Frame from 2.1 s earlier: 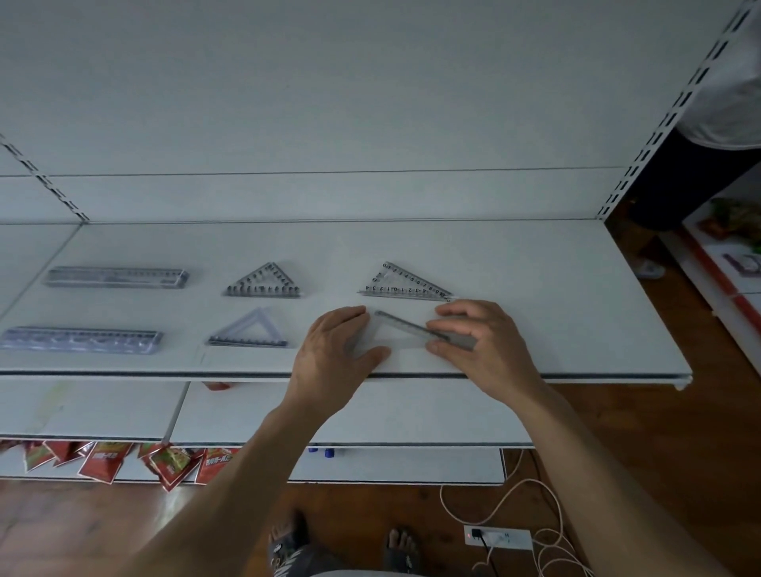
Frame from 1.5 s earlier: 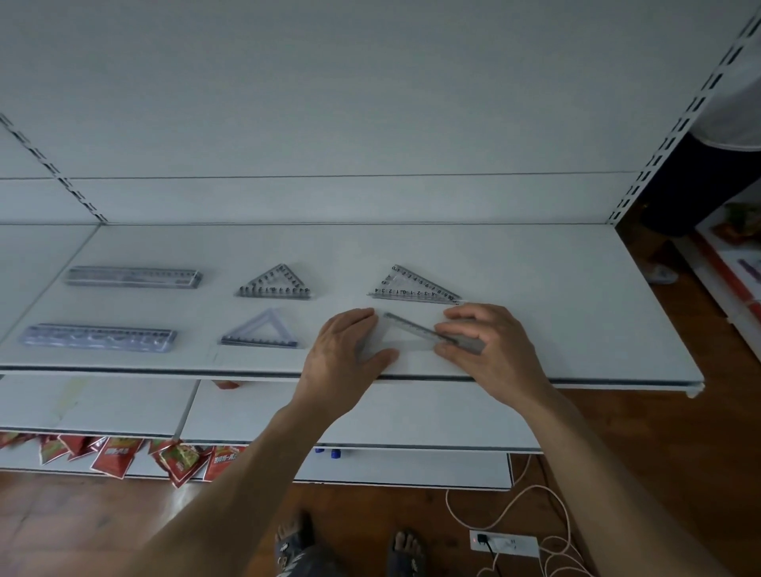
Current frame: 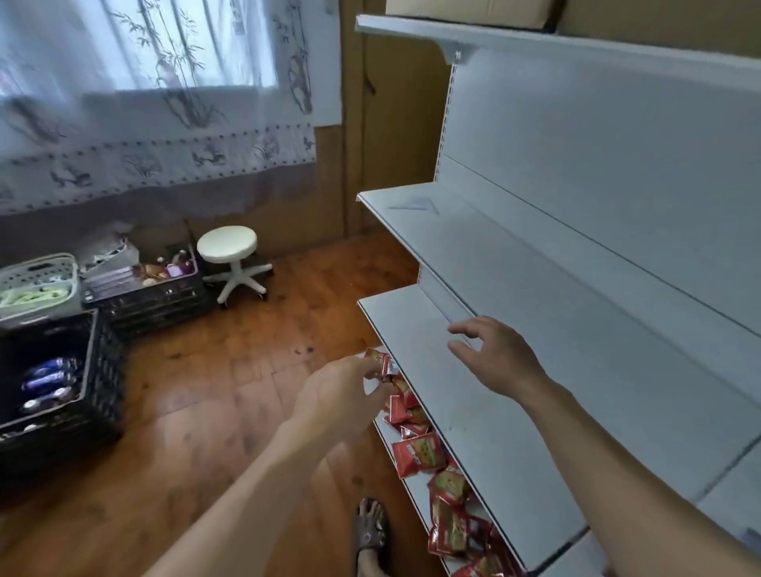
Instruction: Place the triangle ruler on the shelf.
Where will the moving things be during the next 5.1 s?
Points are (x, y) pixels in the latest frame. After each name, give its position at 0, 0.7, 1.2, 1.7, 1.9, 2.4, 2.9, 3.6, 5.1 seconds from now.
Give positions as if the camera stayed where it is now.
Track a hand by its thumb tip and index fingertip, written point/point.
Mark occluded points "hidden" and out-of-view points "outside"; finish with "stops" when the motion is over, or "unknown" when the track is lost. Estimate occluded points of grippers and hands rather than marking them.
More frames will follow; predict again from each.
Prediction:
clear triangle ruler: (409, 206) (409, 206) (400, 212) (408, 200) (428, 191) (429, 203) (483, 283) outside hidden
left hand: (392, 378)/(386, 364) (366, 218)/(364, 218) (379, 183)/(381, 186) (394, 180)/(400, 184) (402, 177)/(410, 179) (413, 198)/(431, 181) (457, 277)/(491, 258) outside unknown
right hand: (449, 337)/(447, 324) (388, 215)/(391, 212) (371, 210)/(388, 206) (412, 185)/(411, 184) (424, 187)/(421, 182) (429, 216)/(431, 201) (467, 299)/(488, 288) outside unknown

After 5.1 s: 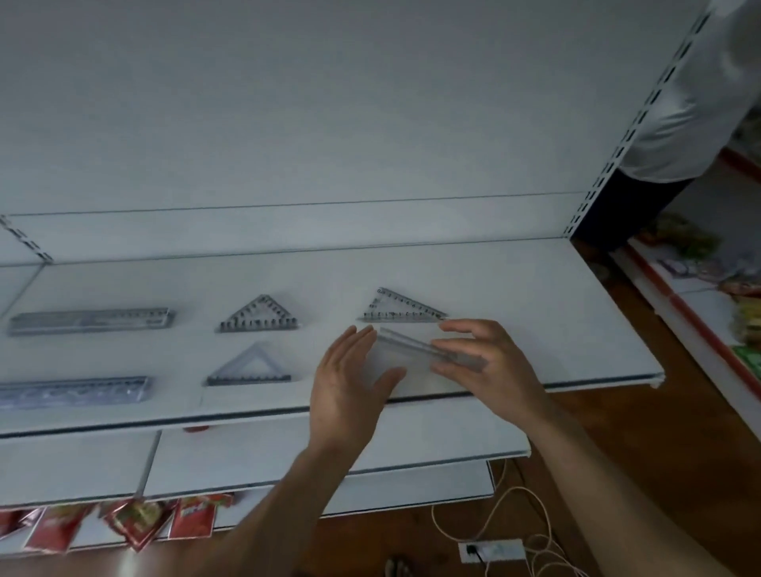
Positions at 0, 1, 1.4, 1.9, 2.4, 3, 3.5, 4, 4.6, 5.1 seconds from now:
left hand: (402, 370)/(373, 332) (394, 367)/(363, 331) (390, 368)/(364, 333) (391, 368)/(366, 335) (394, 369)/(364, 331) (70, 427)/(70, 396) outside outside outside outside
right hand: (436, 366)/(434, 343) (427, 365)/(427, 343) (429, 364)/(428, 345) (428, 365)/(428, 346) (433, 362)/(432, 343) (175, 348)/(178, 335) outside outside outside outside

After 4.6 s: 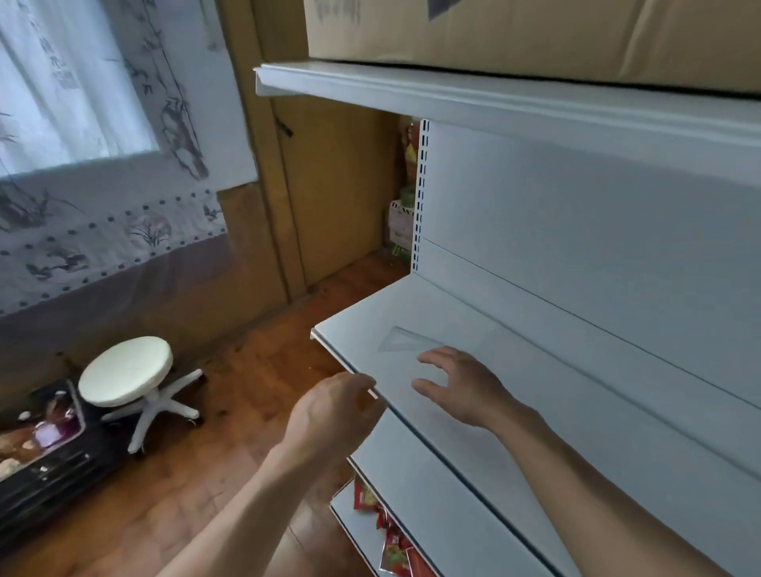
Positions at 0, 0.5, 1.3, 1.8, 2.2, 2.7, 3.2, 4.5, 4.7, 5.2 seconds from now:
clear triangle ruler: (408, 341) (402, 345) (443, 374) outside hidden hidden hidden hidden hidden hidden
left hand: (387, 391)/(377, 373) (359, 322)/(360, 309) (421, 338)/(427, 364) (614, 572)/outside unknown
right hand: (413, 376)/(418, 353) (382, 345)/(411, 325) (442, 377)/(452, 365) outside unknown

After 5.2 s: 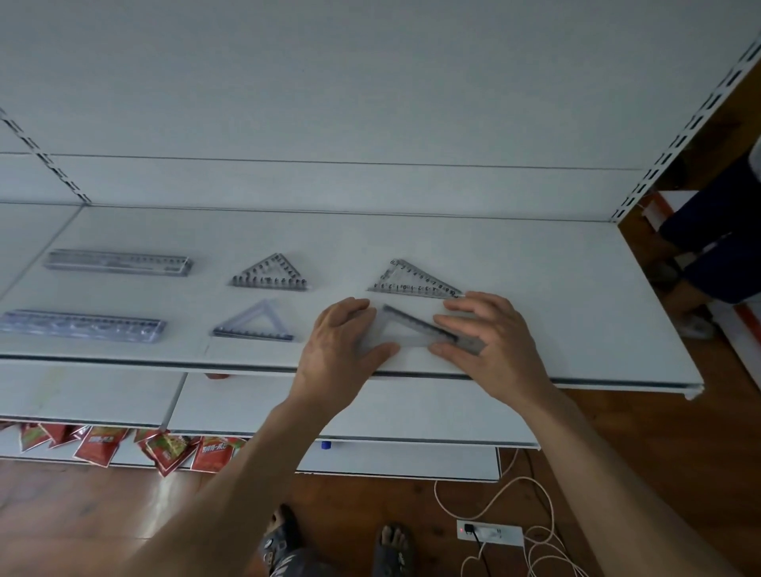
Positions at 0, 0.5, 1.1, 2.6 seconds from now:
left hand: (390, 345)/(370, 316) (389, 345)/(368, 312) (392, 336)/(368, 299) (389, 347)/(369, 310)
right hand: (433, 344)/(438, 319) (437, 343)/(443, 325) (441, 331)/(447, 316) (440, 345)/(446, 333)

